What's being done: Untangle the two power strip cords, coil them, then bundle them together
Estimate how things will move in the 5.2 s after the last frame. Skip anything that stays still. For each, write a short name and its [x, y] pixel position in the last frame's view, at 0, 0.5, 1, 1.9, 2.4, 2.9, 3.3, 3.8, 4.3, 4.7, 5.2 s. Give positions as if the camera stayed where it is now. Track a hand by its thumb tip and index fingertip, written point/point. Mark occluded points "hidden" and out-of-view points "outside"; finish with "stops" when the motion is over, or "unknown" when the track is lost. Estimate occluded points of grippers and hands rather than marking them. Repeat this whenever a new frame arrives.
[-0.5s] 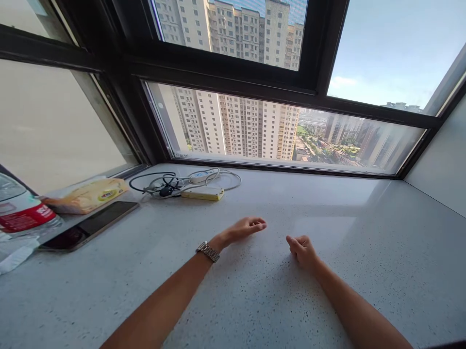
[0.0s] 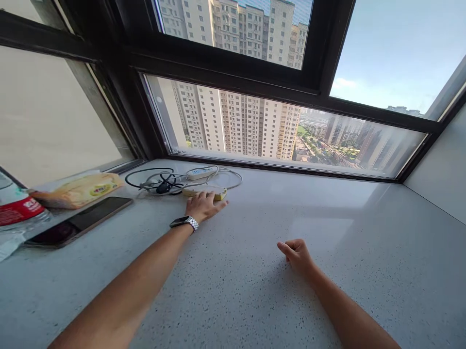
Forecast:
cream power strip with black cord: [205, 194] [288, 228] [304, 229] [305, 227] [305, 227] [301, 225] [297, 232] [295, 229] [298, 224] [300, 222] [306, 220]
white power strip with blue sockets and grey cord: [200, 173] [229, 191] [241, 196] [243, 199] stops
left hand: [228, 200]/[215, 193] [289, 237]/[293, 219] [231, 223]/[229, 220] [257, 247]/[264, 238] [257, 251]/[266, 246] [262, 253]/[268, 255] [262, 250]/[264, 257] [250, 220]/[254, 219] [237, 213]/[237, 216] [253, 229]/[253, 227] [242, 243]/[246, 227]
right hand: [278, 245]/[292, 258] [289, 239]/[294, 259] [271, 246]/[272, 230] [269, 249]/[276, 237] [265, 256]/[273, 238] [262, 272]/[267, 250] [264, 265]/[261, 262] [259, 270]/[261, 256] [264, 257]/[275, 253] [273, 249]/[278, 256] [294, 239]/[299, 248]

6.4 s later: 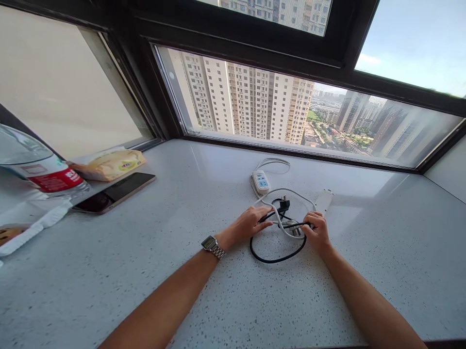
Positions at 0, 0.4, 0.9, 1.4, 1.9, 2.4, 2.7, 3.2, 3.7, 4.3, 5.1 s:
cream power strip with black cord: [323, 203] [322, 203] [324, 202] [328, 200] [330, 201] [334, 201] [346, 206] [331, 206] [330, 203] [334, 199] [339, 193]
white power strip with blue sockets and grey cord: [261, 182] [261, 183] [260, 182] [261, 182] [263, 182] [298, 188] [299, 191] [264, 182] stops
left hand: [273, 222]/[275, 212] [267, 209]/[272, 201] [259, 207]/[265, 204] [252, 201]/[257, 199] [221, 149]/[225, 150] [312, 43]/[318, 55] [305, 100]/[301, 110] [244, 178]/[241, 173] [249, 201]/[251, 187] [229, 186]/[237, 189] [267, 220]/[263, 211]
right hand: [304, 223]/[309, 231] [287, 231]/[289, 221] [300, 218]/[302, 223] [303, 211]/[302, 211] [299, 216]/[302, 205] [322, 205]/[318, 200] [346, 202]/[335, 208] [288, 239]/[287, 230] [281, 244]/[286, 254] [289, 234]/[296, 242] [385, 213]/[377, 220]

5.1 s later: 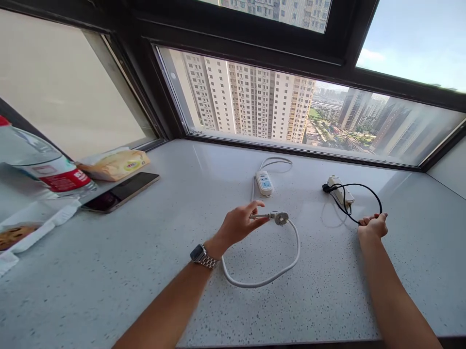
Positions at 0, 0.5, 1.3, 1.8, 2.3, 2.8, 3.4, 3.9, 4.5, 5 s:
cream power strip with black cord: [340, 192] [341, 190] [346, 198] [357, 197] [357, 197] [347, 212] [344, 215] [346, 208] [339, 213] [333, 220]
white power strip with blue sockets and grey cord: [264, 183] [253, 165] [241, 158] stops
left hand: [268, 218]/[264, 209] [259, 193]/[253, 180] [240, 183]/[251, 185] [223, 173]/[225, 189] [259, 190]/[254, 204] [277, 197]/[271, 215] [228, 177]/[232, 196] [226, 180]/[231, 200] [273, 199]/[266, 215] [299, 217]/[288, 228]
right hand: [386, 211]/[378, 219] [363, 202]/[355, 204] [307, 222]/[310, 229] [323, 210]/[324, 203] [322, 210]/[320, 212] [282, 239]/[278, 224] [301, 256]/[290, 264] [317, 215]/[319, 209] [326, 212]/[323, 229] [280, 240]/[288, 251]

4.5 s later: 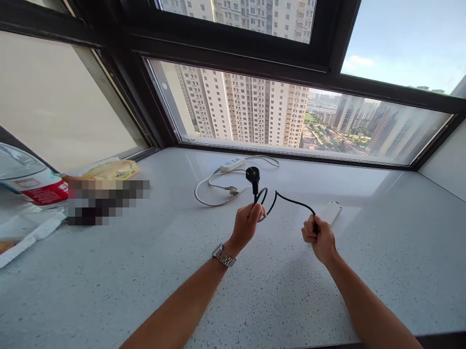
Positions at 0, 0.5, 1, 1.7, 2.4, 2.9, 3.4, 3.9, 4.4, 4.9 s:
cream power strip with black cord: [328, 215] [325, 222] [306, 221] [298, 221] [276, 235] [278, 242] [283, 234] [345, 209] [394, 206] [397, 205]
left hand: [262, 205]/[256, 221] [288, 221]/[279, 233] [256, 198]/[252, 211] [266, 211]/[264, 220] [276, 221]/[276, 227] [277, 220]/[282, 211] [265, 208]/[268, 211] [266, 209]/[269, 212] [229, 192]/[232, 188] [178, 117]/[186, 118]
right hand: [316, 215]/[314, 232] [271, 245]/[280, 257] [292, 232]/[297, 210] [298, 233]/[284, 219] [285, 247]/[265, 240] [274, 259]/[266, 248] [251, 278]/[257, 262] [329, 224]/[326, 216] [376, 211]/[382, 226] [314, 219]/[310, 225]

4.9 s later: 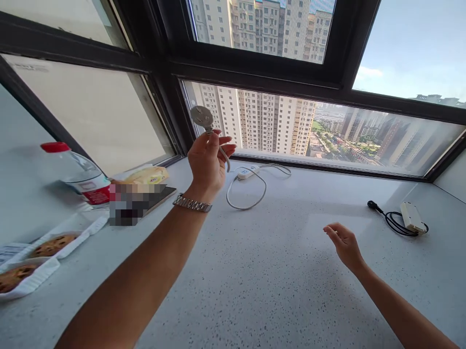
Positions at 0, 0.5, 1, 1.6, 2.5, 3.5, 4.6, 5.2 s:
white power strip with blue sockets and grey cord: [248, 174] [250, 174] [322, 198] [326, 198] [344, 202] [370, 210] [353, 241] [320, 248]
left hand: [213, 132]/[218, 132] [219, 182]/[228, 178] [120, 186]/[133, 195] [274, 204]/[273, 221] [155, 159]/[159, 173] [294, 214]/[286, 230] [296, 214]/[290, 233] [261, 208]/[258, 221]
right hand: [328, 226]/[323, 233] [307, 209]/[307, 209] [360, 207]/[359, 219] [271, 260]/[278, 261] [322, 223]/[325, 231] [286, 243]/[291, 248] [299, 235]/[298, 243] [311, 273]/[305, 237]

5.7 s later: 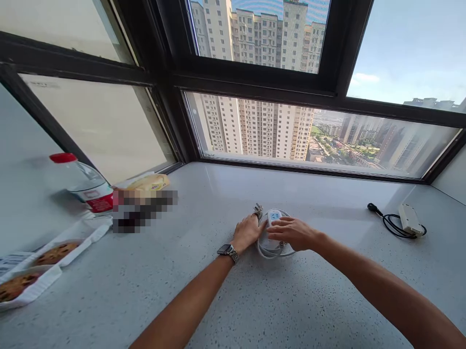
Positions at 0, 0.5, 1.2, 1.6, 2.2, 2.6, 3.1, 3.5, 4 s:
cream power strip with black cord: [410, 220] [410, 220] [410, 220] [410, 220] [410, 218] [410, 217] [419, 217] [420, 220] [410, 218]
white power strip with blue sockets and grey cord: [275, 223] [285, 223] [233, 179] stops
left hand: [264, 220]/[258, 220] [286, 258]/[297, 237] [264, 203]/[262, 190] [272, 228]/[265, 239] [275, 231]/[266, 241] [274, 231]/[266, 241] [276, 233]/[269, 241] [259, 219]/[257, 220] [232, 196]/[223, 203]
right hand: [283, 240]/[267, 240] [305, 241]/[295, 237] [332, 228]/[328, 230] [366, 220]/[370, 217] [385, 225]/[386, 221] [389, 229]/[388, 226] [408, 224]/[407, 224] [393, 231]/[392, 226] [425, 188]/[414, 194]

